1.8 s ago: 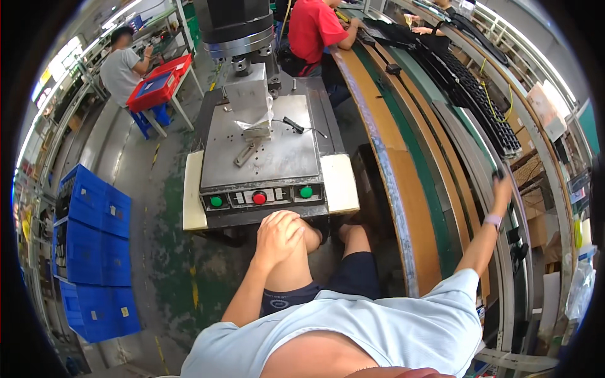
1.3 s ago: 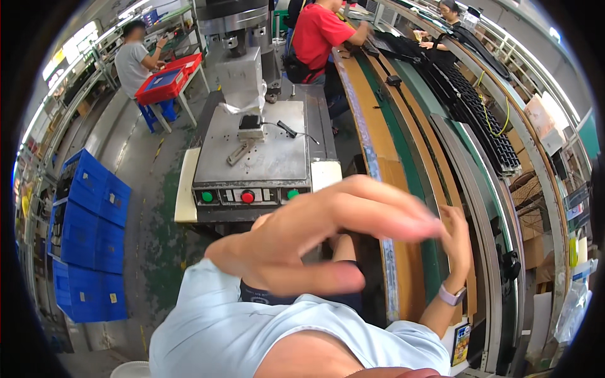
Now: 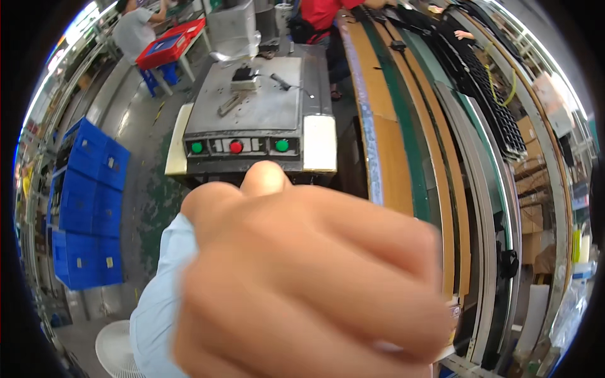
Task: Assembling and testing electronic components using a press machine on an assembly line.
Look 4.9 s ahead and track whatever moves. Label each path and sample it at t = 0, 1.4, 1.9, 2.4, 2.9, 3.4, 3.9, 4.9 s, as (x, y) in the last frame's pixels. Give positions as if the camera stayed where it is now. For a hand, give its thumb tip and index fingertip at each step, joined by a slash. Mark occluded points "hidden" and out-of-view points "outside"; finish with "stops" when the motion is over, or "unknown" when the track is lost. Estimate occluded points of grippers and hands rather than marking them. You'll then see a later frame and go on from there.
left hand: (355, 352)/(378, 357) (440, 360)/(447, 361) (491, 342)/(493, 345) (420, 363)/(437, 366) (385, 358)/(402, 355) (399, 362)/(410, 354) (405, 348)/(393, 355) (334, 107)/(341, 123)
right hand: (395, 232)/(395, 225) (350, 253)/(348, 239) (345, 248)/(343, 240) (349, 254)/(347, 241) stops

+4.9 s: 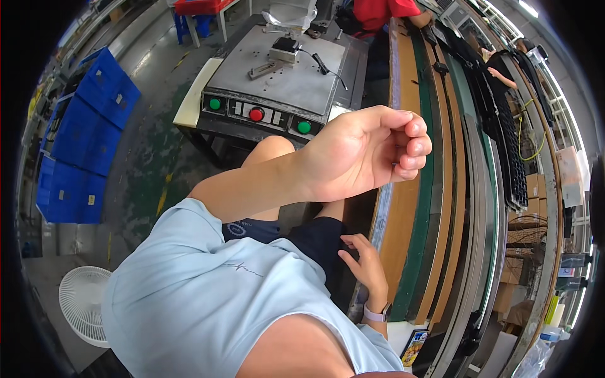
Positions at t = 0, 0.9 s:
left hand: (404, 114)/(407, 133) (308, 149)/(305, 143)

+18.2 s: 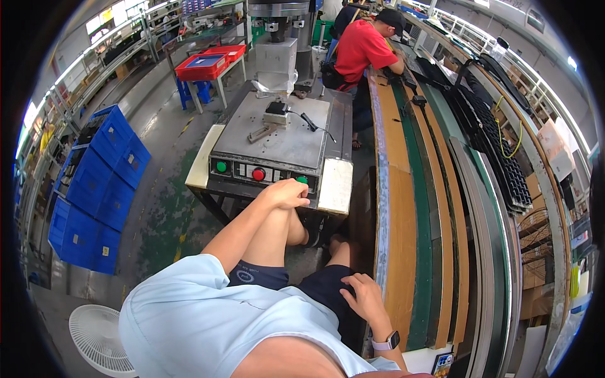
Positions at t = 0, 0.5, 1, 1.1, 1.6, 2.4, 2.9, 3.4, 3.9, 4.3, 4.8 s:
black power adapter: (277, 108) (277, 108) (277, 108) (277, 108) (277, 108) (274, 108) (259, 121) (412, 262) (414, 254) (513, 211) (509, 305)

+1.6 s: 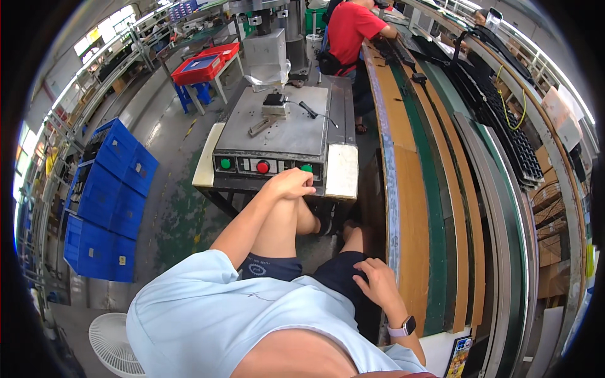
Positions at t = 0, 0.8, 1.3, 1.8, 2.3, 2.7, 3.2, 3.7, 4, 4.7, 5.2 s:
black power adapter: (274, 99) (273, 98) (259, 113) (421, 241) (424, 233) (524, 184) (527, 284) hidden hidden hidden hidden
black power adapter: (419, 77) (419, 77) hidden hidden hidden hidden hidden (479, 246) (498, 244) (465, 234) (439, 216)
left hand: (310, 192)/(306, 188) (264, 106)/(265, 92) (242, 115)/(249, 107) (405, 261)/(441, 208) (411, 254)/(431, 210) (412, 216)/(416, 195) (386, 227)/(394, 218) (353, 222)/(359, 217) (322, 214)/(325, 210) (411, 224)/(425, 199) (383, 223)/(392, 198)
right hand: (360, 277)/(360, 269) (362, 272)/(361, 266) (357, 266)/(359, 263) (381, 262)/(396, 231) (400, 250)/(418, 214) (502, 186)/(517, 183) (521, 277)/(528, 289) (465, 240)/(482, 246) (478, 241)/(493, 238) (409, 223)/(420, 191) (380, 230)/(397, 198)

